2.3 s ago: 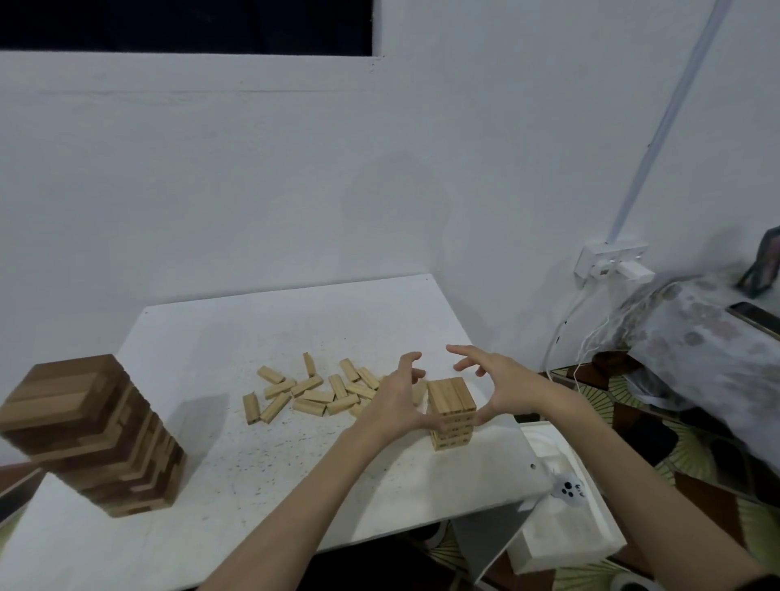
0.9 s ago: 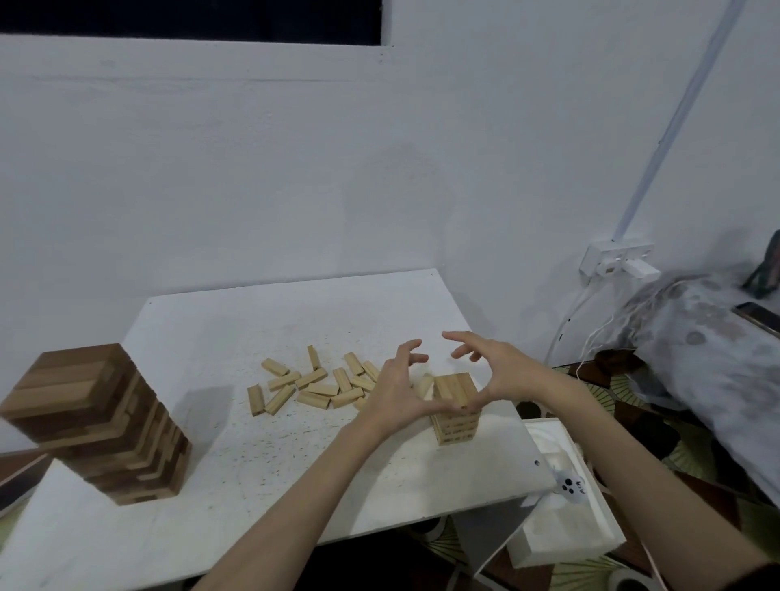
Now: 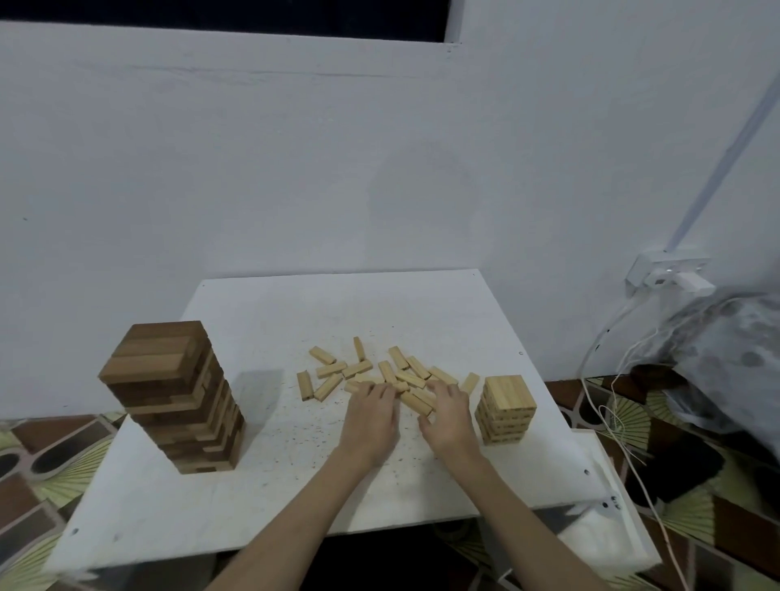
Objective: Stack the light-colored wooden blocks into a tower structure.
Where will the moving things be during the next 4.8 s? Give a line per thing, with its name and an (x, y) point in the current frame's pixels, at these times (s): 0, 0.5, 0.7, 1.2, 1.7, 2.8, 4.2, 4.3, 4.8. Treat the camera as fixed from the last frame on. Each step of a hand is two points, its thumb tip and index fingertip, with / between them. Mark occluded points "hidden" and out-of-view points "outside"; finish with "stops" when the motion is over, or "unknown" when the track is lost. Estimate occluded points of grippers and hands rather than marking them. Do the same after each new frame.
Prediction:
row of three light wooden blocks: (414, 400) (405, 407) (405, 408) (370, 424) (359, 428) (360, 422) (509, 377) (510, 379) (512, 384)
left hand: (395, 395)/(400, 382) (381, 408)/(390, 392) (379, 404)/(382, 375) (359, 448)/(361, 382) (354, 448)/(349, 391) (347, 435)/(335, 403) (500, 396)/(471, 365) (501, 398)/(471, 369) (501, 402)/(471, 374)
right hand: (423, 412)/(427, 381) (396, 428)/(429, 382) (382, 427)/(427, 374) (376, 444)/(372, 375) (381, 423)/(387, 384) (381, 428)/(386, 401) (525, 390)/(538, 362) (528, 393)/(537, 364) (530, 395)/(539, 366)

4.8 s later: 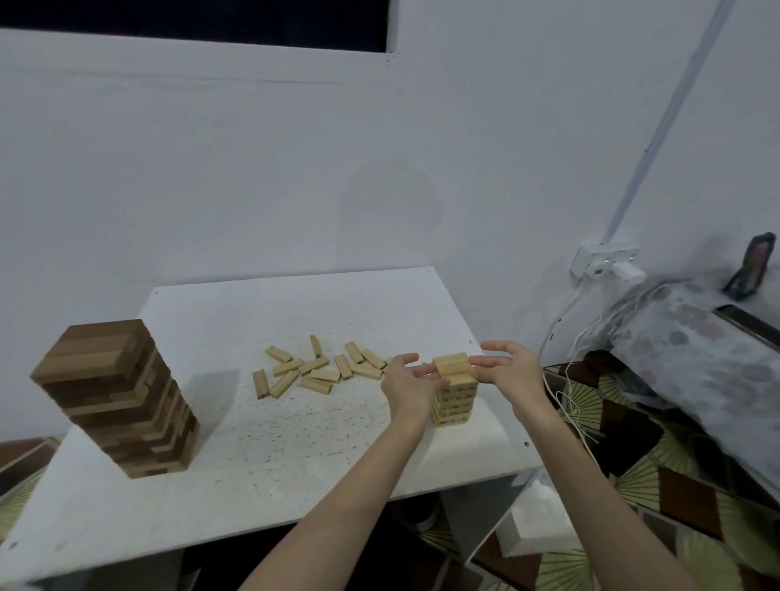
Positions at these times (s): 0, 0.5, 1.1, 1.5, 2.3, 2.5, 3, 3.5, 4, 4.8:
pile of loose light wooden blocks: (325, 368) (325, 368) (325, 368) (325, 368) (325, 368) (337, 362) (338, 359) (312, 387) (316, 395) (318, 394)
left hand: (444, 384)/(418, 360) (431, 352)/(401, 334) (460, 401)/(431, 328) (455, 401)/(431, 328) (330, 339)/(321, 324) (318, 356)/(307, 340) (339, 358)/(328, 335) (317, 388)/(309, 367) (291, 368)/(286, 366) (296, 449)/(300, 403)
right hand: (471, 376)/(479, 349) (499, 352)/(497, 328) (469, 400)/(446, 323) (465, 397)/(441, 325) (363, 338)/(365, 309) (356, 358)/(377, 335) (347, 361)/(366, 361) (321, 392)/(334, 370) (320, 418)/(331, 383) (290, 461)/(306, 415)

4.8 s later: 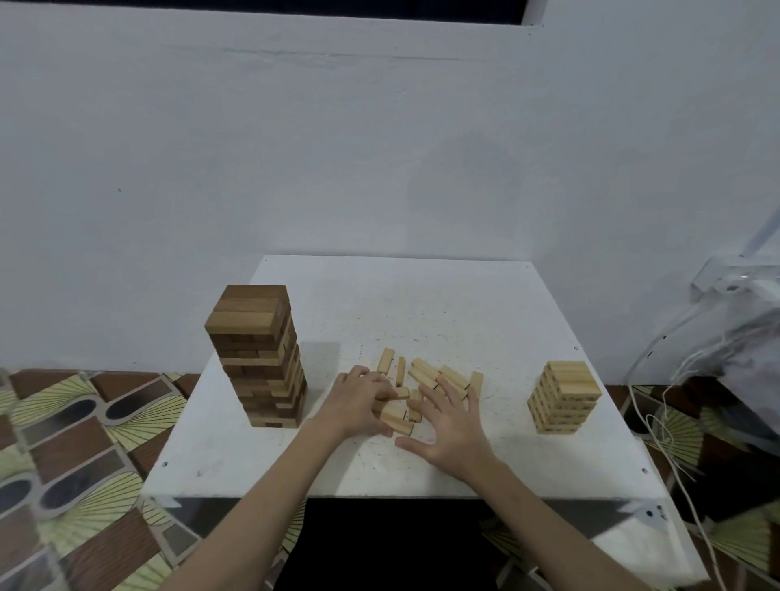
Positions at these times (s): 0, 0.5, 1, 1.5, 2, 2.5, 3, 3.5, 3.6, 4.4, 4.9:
row of three light wooden blocks: (397, 416) (397, 418) (399, 416) (395, 413) (396, 413) (397, 411) (431, 385) (553, 361) (570, 363) (580, 373) (580, 374)
left hand: (395, 428)/(399, 384) (379, 424)/(394, 377) (402, 438)/(390, 381) (386, 435)/(387, 382) (395, 438)/(387, 374) (398, 436)/(388, 373) (431, 404)/(416, 338) (558, 381)/(529, 310) (573, 384)/(543, 314) (593, 402)/(558, 325) (579, 401)/(547, 331)
right hand: (401, 441)/(405, 397) (398, 434)/(402, 375) (405, 439)/(402, 367) (407, 430)/(391, 373) (402, 434)/(387, 370) (395, 432)/(384, 368) (424, 411)/(414, 330) (550, 385)/(541, 297) (566, 388)/(555, 302) (580, 400)/(567, 316) (587, 404)/(570, 326)

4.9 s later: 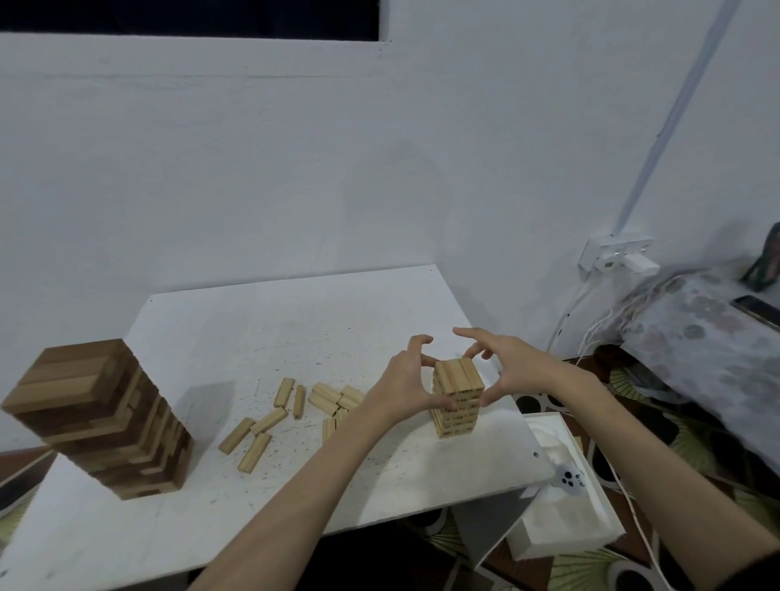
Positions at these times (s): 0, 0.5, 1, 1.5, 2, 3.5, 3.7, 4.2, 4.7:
row of three light wooden blocks: (253, 436) (253, 436) (253, 436) (253, 436) (253, 436) (253, 436) (256, 435) (262, 433) (267, 427)
left hand: (461, 402)/(430, 336) (469, 403)/(436, 336) (474, 377)/(427, 327) (411, 310)/(408, 357) (460, 332)/(419, 329) (367, 354)/(356, 338) (275, 400)/(274, 386) (270, 440)/(250, 410) (283, 442)/(261, 397)
right hand: (473, 402)/(452, 328) (467, 401)/(447, 327) (479, 394)/(461, 321) (472, 304)/(478, 332) (475, 373)/(489, 316) (414, 357)/(408, 322) (349, 404)/(338, 387) (293, 438)/(280, 409) (297, 444)/(279, 394)

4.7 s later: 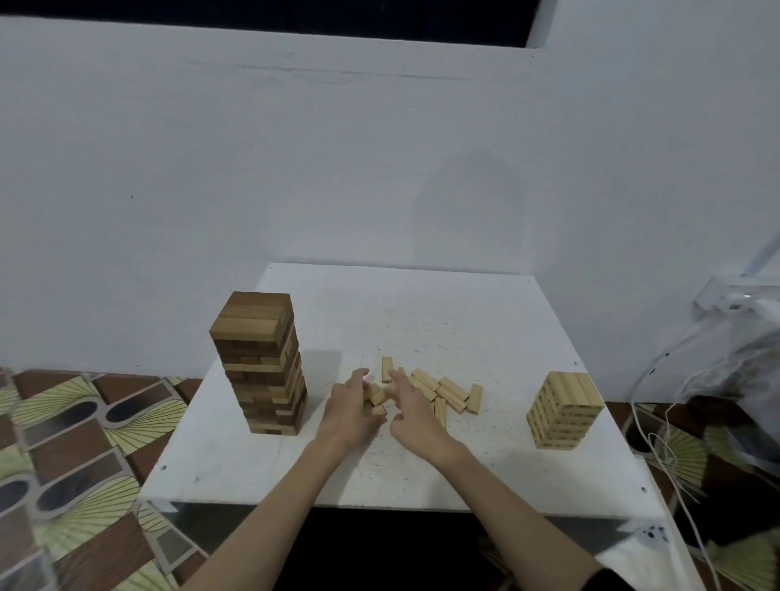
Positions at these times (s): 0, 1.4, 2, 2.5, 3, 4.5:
row of three light wooden blocks: (375, 398) (384, 409) (384, 407) (413, 361) (561, 367) (581, 387)
left hand: (385, 416)/(368, 371) (385, 426)/(362, 382) (375, 421)/(359, 390) (406, 377)/(382, 346) (556, 384)/(520, 345) (583, 417)/(549, 339)
right hand: (400, 420)/(387, 371) (406, 413)/(406, 380) (409, 413)/(404, 386) (434, 369)/(440, 340) (578, 378)/(591, 348) (592, 422)/(574, 334)

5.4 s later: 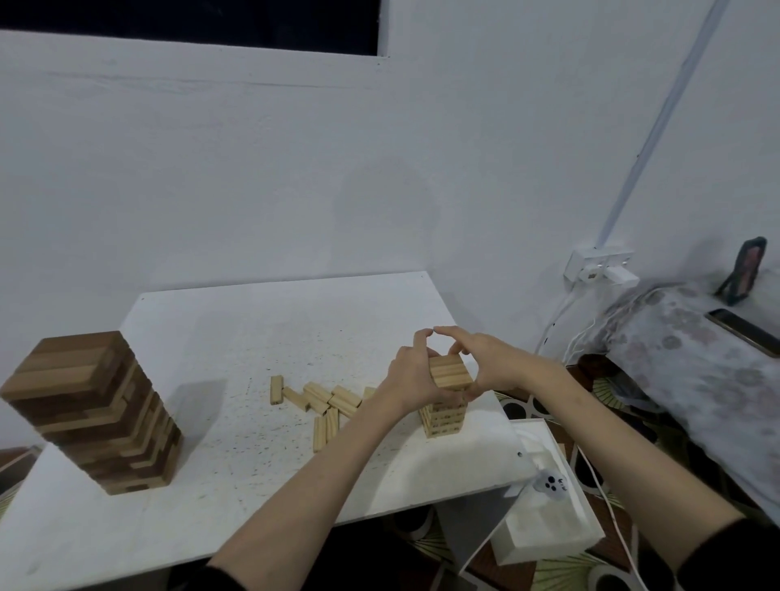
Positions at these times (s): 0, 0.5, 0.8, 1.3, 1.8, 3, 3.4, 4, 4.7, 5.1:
row of three light wooden blocks: (296, 395) (296, 395) (296, 395) (303, 396) (307, 395) (282, 403) (283, 402) (299, 380) (431, 348) (450, 364)
left hand: (465, 400)/(431, 329) (413, 366)/(388, 335) (286, 389)/(285, 383) (297, 399)/(297, 394) (310, 401)/(291, 375) (283, 424)/(267, 365) (281, 424)/(272, 367) (301, 401)/(285, 344) (443, 369)/(412, 308) (467, 382)/(432, 323)
right hand: (459, 401)/(433, 328) (449, 377)/(418, 319) (366, 389)/(345, 364) (318, 408)/(316, 398) (314, 399)/(327, 399) (292, 426)/(285, 364) (289, 422)/(278, 364) (296, 398)/(282, 339) (436, 372)/(419, 301) (456, 385)/(439, 318)

